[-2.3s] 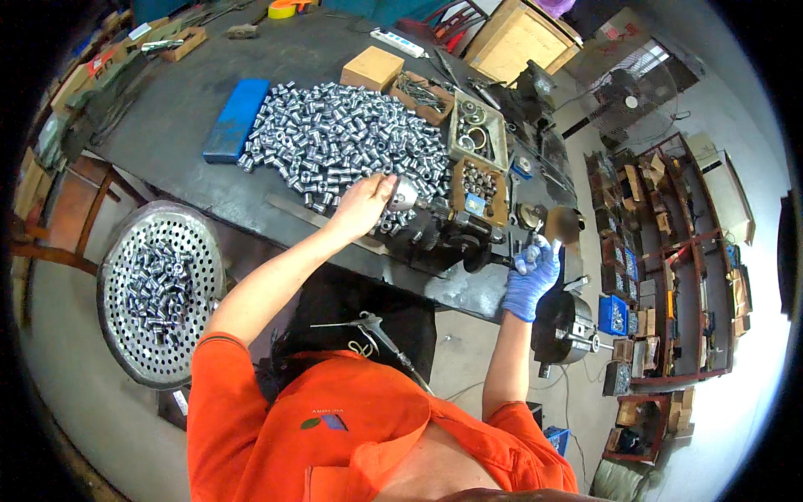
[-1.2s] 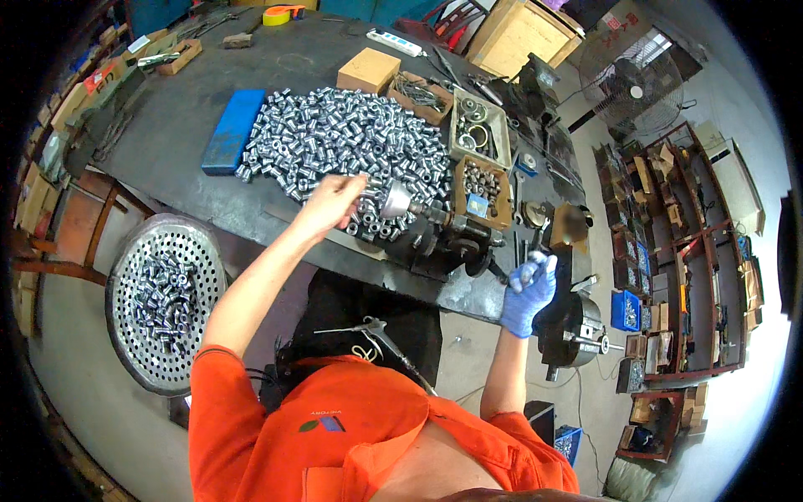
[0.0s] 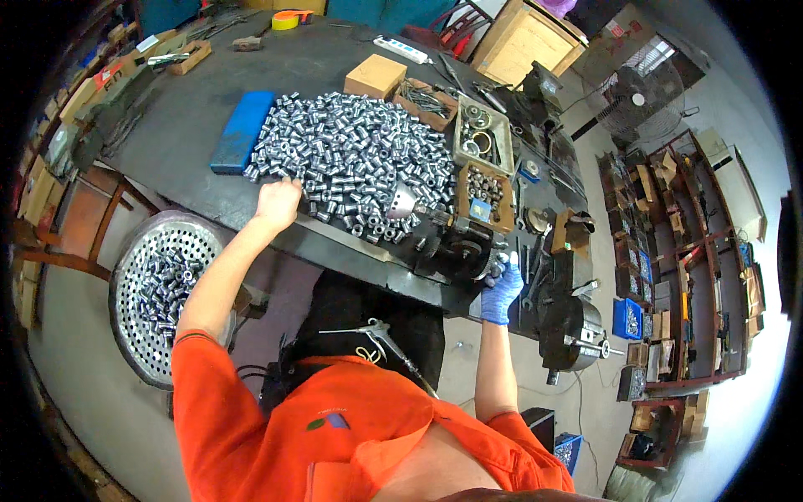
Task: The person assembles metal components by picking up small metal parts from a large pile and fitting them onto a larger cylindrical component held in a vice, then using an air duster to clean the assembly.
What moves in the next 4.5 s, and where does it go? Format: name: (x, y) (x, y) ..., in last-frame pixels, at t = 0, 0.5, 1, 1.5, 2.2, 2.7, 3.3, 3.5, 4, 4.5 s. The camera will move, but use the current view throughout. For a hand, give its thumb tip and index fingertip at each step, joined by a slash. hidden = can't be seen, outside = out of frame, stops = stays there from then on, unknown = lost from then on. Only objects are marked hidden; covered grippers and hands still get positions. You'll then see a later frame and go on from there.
hand drill crank handle: (489, 267) (492, 266) (495, 269) (507, 275) (494, 267) (503, 279) (502, 282) (501, 281) (489, 286) (511, 243)
small silver metal sleeve: hidden (314, 190) (386, 196) (387, 196) (389, 196) (389, 197) (391, 195) (392, 197) (385, 197) (387, 193)
left hand: (288, 202)/(292, 192) (319, 193)/(318, 185) (387, 197)/(391, 193) (387, 195)/(391, 192) (396, 184)/(381, 200) (394, 185)/(376, 205) (394, 182)/(386, 199) (393, 181)/(383, 201) (390, 183)/(374, 207) (386, 180)/(371, 209)
right hand: (517, 254)/(503, 257) (517, 256)/(504, 258) (519, 257)/(506, 259) (559, 250)/(539, 248) (516, 254)/(503, 258) (559, 260)/(538, 257) (550, 263)/(530, 260) (551, 263)/(533, 260) (529, 267)/(512, 269) (558, 220)/(543, 218)

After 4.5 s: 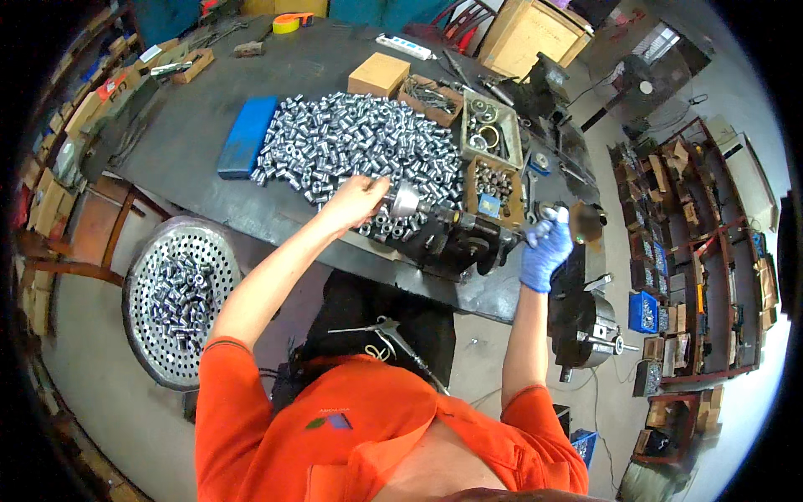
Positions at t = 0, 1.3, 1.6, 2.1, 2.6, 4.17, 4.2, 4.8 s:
hand drill crank handle: (518, 237) (511, 273) (511, 273) (511, 273) (511, 273) (496, 279) (498, 279) (511, 277)
small silver metal sleeve: hidden hidden hidden hidden (340, 220) (392, 198) stops
left hand: (388, 179)/(374, 210) (253, 230)/(249, 218) (273, 236)/(270, 225) (321, 222)/(321, 210) (341, 226)/(338, 211) (390, 204)/(397, 194) stops
right hand: (565, 212)/(550, 211) (485, 434)/(524, 388) (506, 448)/(547, 400) (498, 483)/(545, 433) (528, 386)/(540, 321) (537, 262)/(520, 257) (538, 264)/(521, 259) (562, 255)/(539, 250)

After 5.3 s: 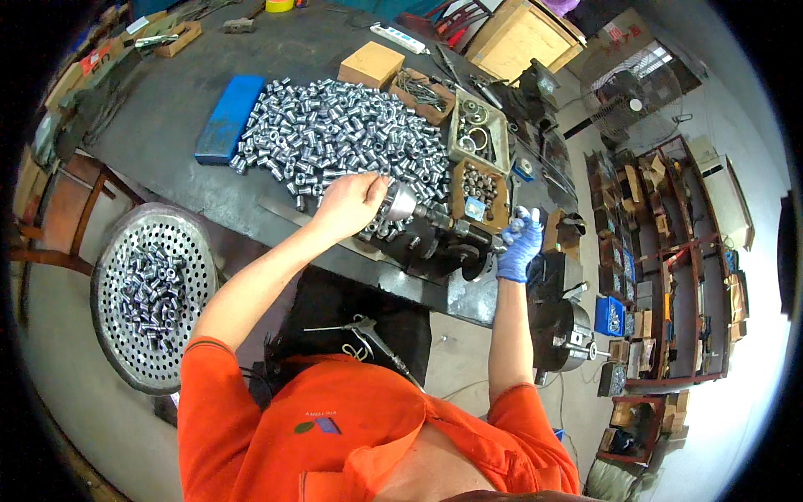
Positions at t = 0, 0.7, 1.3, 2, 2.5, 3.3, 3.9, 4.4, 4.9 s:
hand drill crank handle: (502, 242) (498, 282) (496, 281) (479, 280) (502, 243) (483, 263) (485, 265) (486, 268) (485, 275)
small silver metal sleeve: hidden hidden hidden hidden hidden hidden (243, 155) (377, 194) (384, 195)
left hand: (388, 181)/(375, 195) (389, 181)/(379, 196) (394, 183)/(382, 200) (387, 184)/(378, 206) (383, 184)/(374, 205) (150, 261)/(145, 271) (245, 175)/(241, 165) (368, 194)/(371, 196) (384, 195)/(388, 193)
right hand: (538, 215)/(522, 213) (554, 268)/(531, 259) (552, 262)/(529, 256) (518, 264)/(501, 262) (553, 230)/(538, 221) (509, 251)/(500, 254) (509, 256)/(496, 255) (510, 260)/(497, 259) (512, 265)/(498, 262)

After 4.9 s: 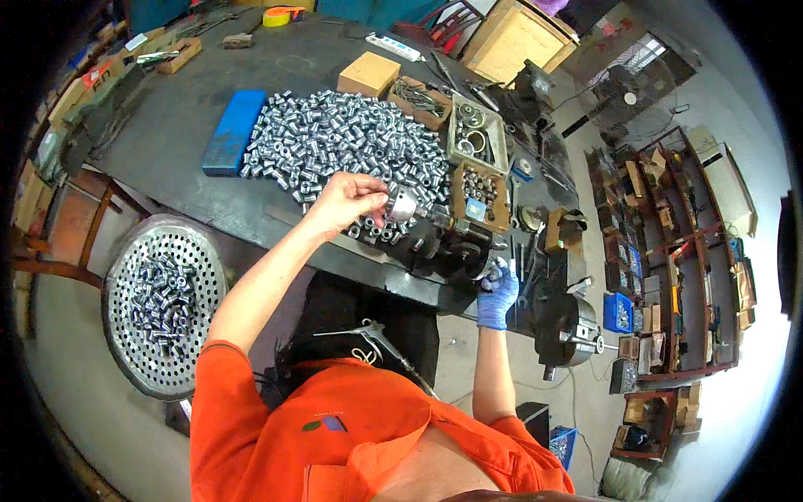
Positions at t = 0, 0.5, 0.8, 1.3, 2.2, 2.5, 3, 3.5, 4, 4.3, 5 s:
hand drill crank handle: (488, 274) (494, 284) (496, 280) (502, 272) (503, 265) (502, 275) (501, 240) (484, 283) (495, 283) (487, 267) (486, 282)
left hand: (386, 198)/(390, 197) (385, 199)/(392, 194) (386, 189)/(388, 197) (386, 197)/(387, 192) (385, 188)/(372, 210) (382, 187)/(373, 210) (385, 190)/(377, 208) (391, 188)/(379, 205) (393, 189)/(383, 203) (389, 185)/(378, 206) (378, 185)/(372, 205)
right hand: (515, 263)/(501, 260) (538, 267)/(520, 263) (542, 263)/(523, 259) (553, 250)/(533, 245) (558, 237)/(536, 231) (552, 252)/(531, 248) (534, 205)/(520, 208) (521, 265)/(504, 266) (542, 268)/(522, 263) (512, 251)/(498, 252) (526, 265)/(509, 263)

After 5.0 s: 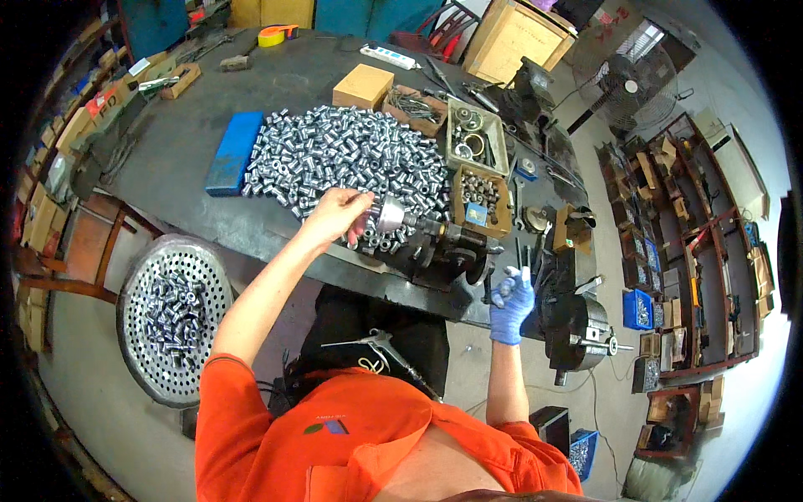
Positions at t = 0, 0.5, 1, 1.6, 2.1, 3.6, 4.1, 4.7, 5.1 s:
hand drill crank handle: (489, 287) (505, 255) (494, 264) (492, 275) (492, 275) (505, 262) (505, 262) (503, 236) (510, 251)
small silver metal sleeve: hidden hidden hidden (248, 179) (297, 200) (378, 208) (377, 209) (378, 207) (376, 215)
left hand: (370, 196)/(366, 216) (182, 276)/(177, 276) (239, 203)/(236, 194) (248, 196)/(244, 189) (294, 208)/(299, 194) (378, 210)/(381, 207) (378, 194)/(370, 223) (376, 190)/(376, 213) (379, 198)/(374, 207)
right hand: (529, 268)/(512, 267) (557, 231)/(539, 225) (515, 250)/(505, 254) (515, 260)/(500, 260) (516, 260)/(502, 261) (558, 226)/(538, 224) (558, 232)/(539, 228) (534, 204)/(521, 208) (544, 224)/(533, 221)

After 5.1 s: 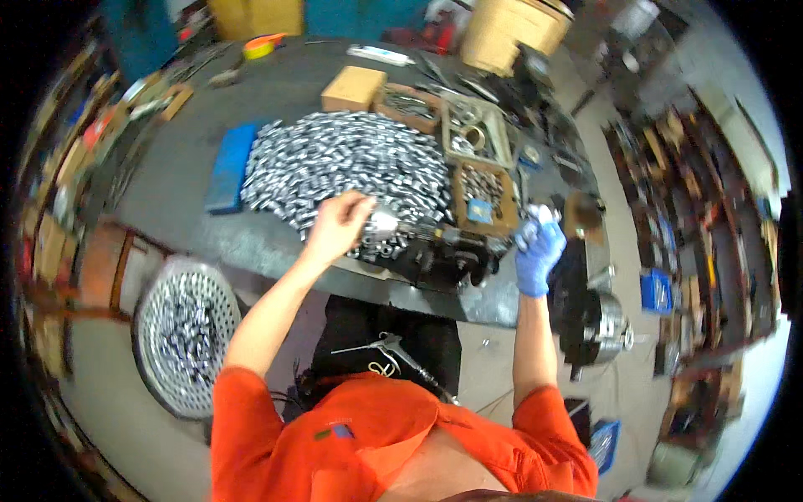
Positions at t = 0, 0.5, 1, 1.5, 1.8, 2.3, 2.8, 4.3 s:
silver air blow gun: (390, 345) (390, 345) (390, 345) (390, 345) (390, 345) (386, 346) (440, 331) (435, 347)
hand drill crank handle: (511, 243) (507, 261) (507, 243) (492, 237) (499, 277) (490, 287) stops
small silver metal sleeve: (369, 220) (343, 206) (338, 210) (344, 212) (350, 216) (334, 292) (328, 302) (347, 331)
left hand: (369, 202)/(366, 211) (344, 187)/(348, 213) (340, 193)/(345, 216) (344, 195)/(355, 215) (350, 203)/(356, 224) (326, 287)/(337, 279) (318, 303)/(333, 296) (352, 329)/(350, 332)
right hand: (545, 212)/(533, 209) (540, 247)/(525, 251) (541, 213)/(523, 217) (519, 196)/(511, 200) (540, 255)/(525, 254) (382, 366)/(396, 348) (452, 356)/(435, 353) (422, 362)/(434, 366)

